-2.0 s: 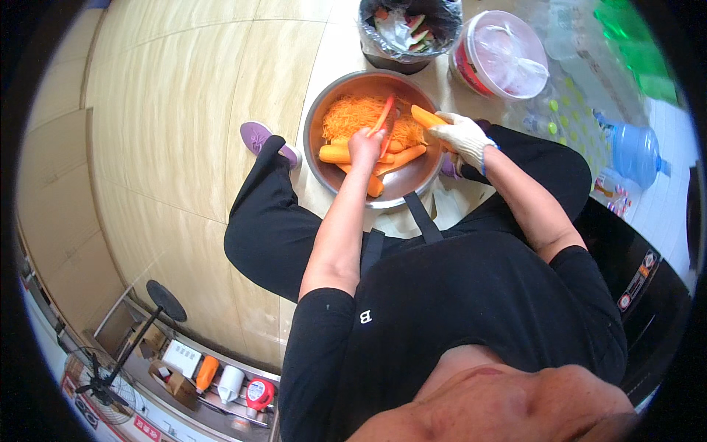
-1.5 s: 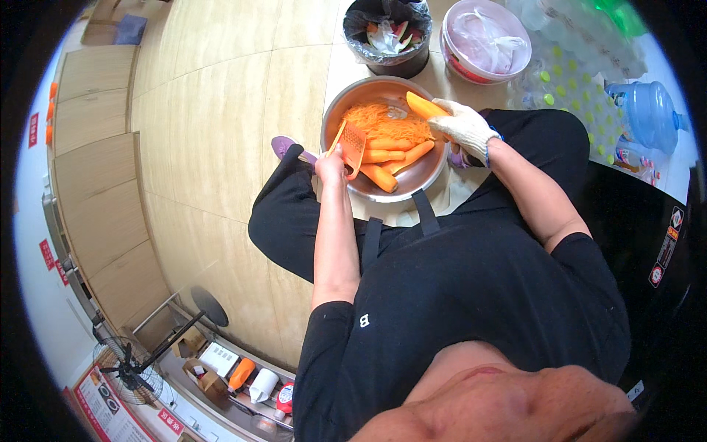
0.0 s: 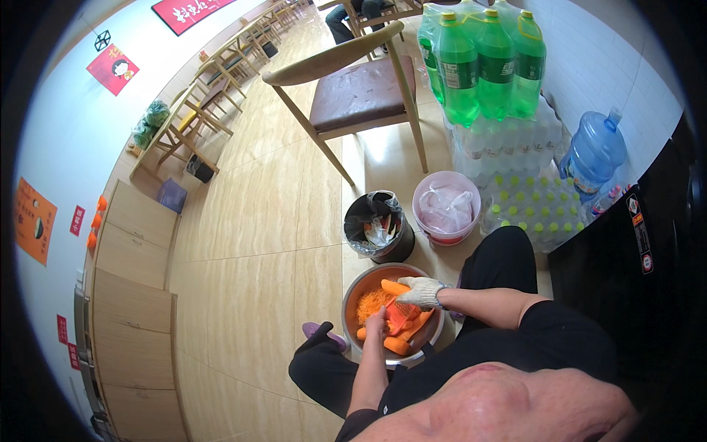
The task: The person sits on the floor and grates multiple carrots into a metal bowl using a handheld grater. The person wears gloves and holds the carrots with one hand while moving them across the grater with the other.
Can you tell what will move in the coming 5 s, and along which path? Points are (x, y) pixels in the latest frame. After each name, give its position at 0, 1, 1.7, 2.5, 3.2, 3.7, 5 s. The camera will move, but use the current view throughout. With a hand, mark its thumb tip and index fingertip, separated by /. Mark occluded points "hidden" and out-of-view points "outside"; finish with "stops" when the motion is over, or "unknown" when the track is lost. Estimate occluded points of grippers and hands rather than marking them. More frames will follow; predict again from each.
orange plastic handheld grater: (398, 315) (398, 319) (399, 318) (383, 302) (385, 299) (390, 301) (390, 303)
left hand: (382, 305)/(386, 315) (384, 305)/(388, 316) (385, 305)/(389, 315) (365, 300)/(371, 305) (375, 299)/(378, 306) (384, 306)/(386, 312) (389, 310)/(390, 318)

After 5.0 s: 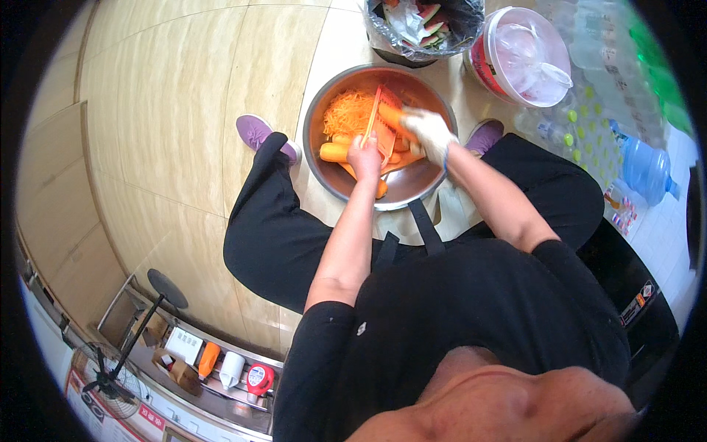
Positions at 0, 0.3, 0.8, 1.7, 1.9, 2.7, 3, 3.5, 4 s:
orange plastic handheld grater: (381, 122) (384, 113) (382, 117) (384, 116) (384, 111) (384, 110) (383, 116) (386, 117) (395, 139)
peeled carrot: (398, 120) (403, 149) (401, 122) (401, 101) (399, 144) (394, 142) (400, 118) (426, 121) (461, 149)
left hand: (377, 132)/(374, 143) (377, 131)/(375, 143) (379, 132)/(374, 145) (379, 132)/(374, 144) (377, 131)/(375, 144) (374, 131)/(370, 144) (375, 130)/(372, 143) (366, 121)/(366, 132) (365, 133)/(367, 138)
right hand: (402, 115)/(402, 114) (401, 130)/(405, 130) (402, 121)/(407, 116) (398, 103)/(399, 111) (398, 126)/(402, 126) (396, 120)/(399, 119) (397, 111)/(400, 114) (424, 120)/(427, 116) (465, 150)/(462, 134)

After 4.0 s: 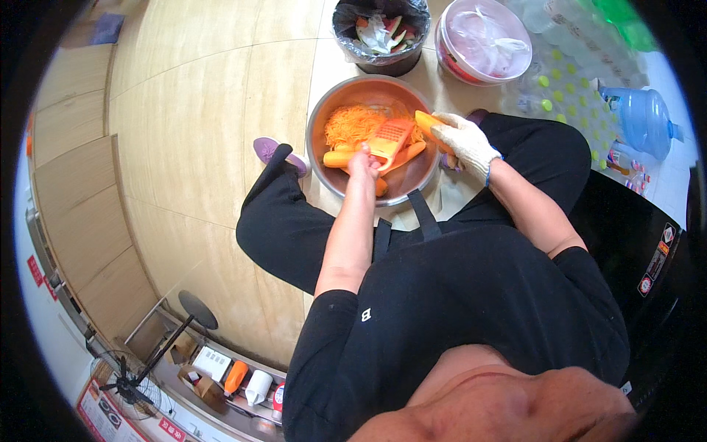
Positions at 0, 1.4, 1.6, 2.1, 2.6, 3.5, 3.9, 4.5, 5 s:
orange plastic handheld grater: (389, 141) (376, 136) (377, 135) (378, 132) (378, 132) (384, 131) (381, 131) (378, 129) (368, 126)
peeled carrot: (433, 129) (421, 115) (421, 115) (418, 119) (414, 120) (413, 122) (413, 127) (406, 125) (388, 127)
left hand: (362, 140)/(364, 144) (356, 130)/(361, 137) (358, 129)/(362, 136) (362, 129)/(365, 137) (364, 130)/(365, 134) (374, 127)/(370, 134) (372, 125)/(367, 133) (375, 124)/(369, 133) (368, 133)/(363, 138)
right hand: (433, 127)/(434, 118) (422, 112)/(417, 111) (421, 113)/(417, 111) (415, 116)/(412, 117) (410, 120)/(413, 111) (409, 125)/(410, 114) (410, 131)/(413, 123) (404, 132)/(403, 119) (391, 133)/(389, 121)

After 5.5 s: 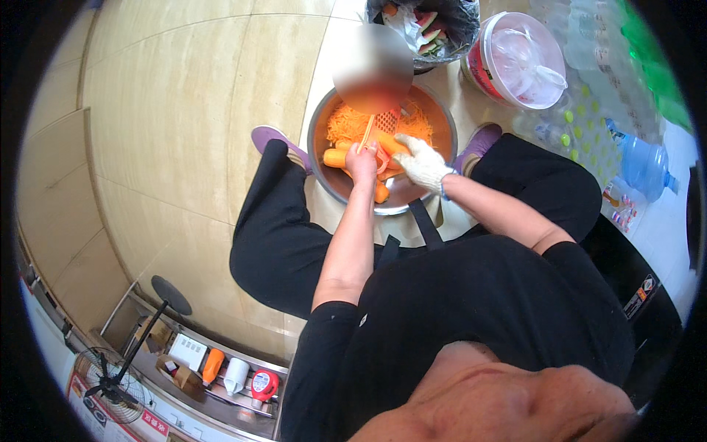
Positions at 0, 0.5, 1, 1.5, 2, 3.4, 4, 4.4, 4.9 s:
orange plastic handheld grater: (380, 130) (379, 126) (383, 124) (383, 124) (385, 119) (363, 121) (397, 138) (401, 139) (400, 145)
peeled carrot: (392, 146) (393, 126) (398, 103) (399, 121) (395, 144) (455, 136) (443, 140) (441, 140) (437, 146)
left hand: (375, 141)/(369, 147) (377, 144)/(370, 153) (377, 143)/(372, 150) (382, 141)/(377, 149) (382, 143)/(375, 150) (349, 128)/(347, 131) (381, 135)/(383, 137) (380, 133)/(382, 138) (393, 140)/(391, 145)
right hand: (395, 140)/(398, 125) (394, 132)/(397, 116) (393, 113)/(398, 101) (397, 124)/(401, 112) (395, 136)/(398, 123) (459, 141)/(454, 121) (442, 145)/(440, 127) (441, 145)/(441, 122) (436, 153)/(433, 134)

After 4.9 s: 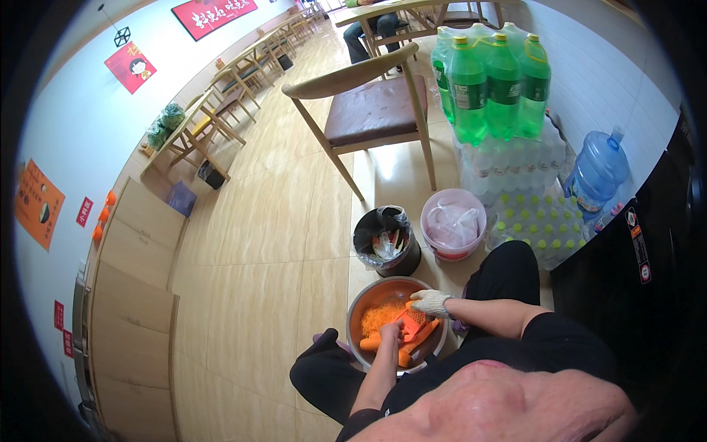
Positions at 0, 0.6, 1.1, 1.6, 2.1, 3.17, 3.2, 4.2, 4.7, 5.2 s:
right hand: (410, 306)/(412, 300) (411, 312)/(411, 309) (409, 312)/(410, 308) (410, 313)/(410, 310) (408, 312)/(407, 303) (410, 313)/(409, 308) (409, 313)/(409, 308) (408, 314)/(405, 308) (409, 314)/(409, 314) (410, 315)/(410, 313)

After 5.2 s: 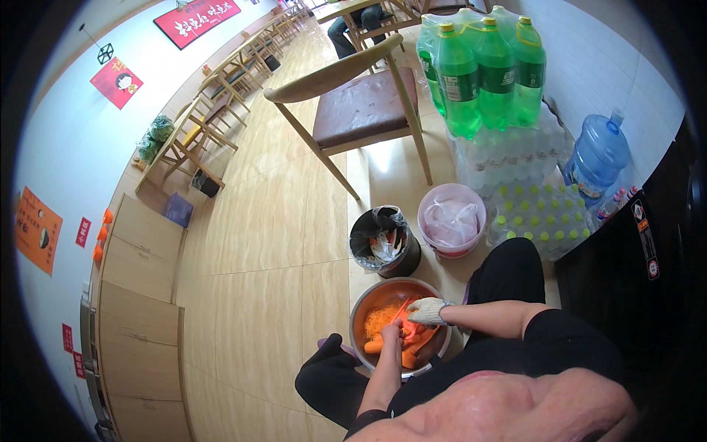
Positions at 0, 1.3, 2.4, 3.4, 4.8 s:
orange plastic handheld grater: (407, 324) (407, 318) (388, 318) stops
left hand: (400, 318)/(399, 324) (400, 312)/(401, 316) (383, 319)/(380, 324) stops
right hand: (412, 318)/(412, 315) (412, 317)/(411, 310) (410, 318)/(410, 310) (415, 320)/(415, 311) (420, 309)/(421, 303)

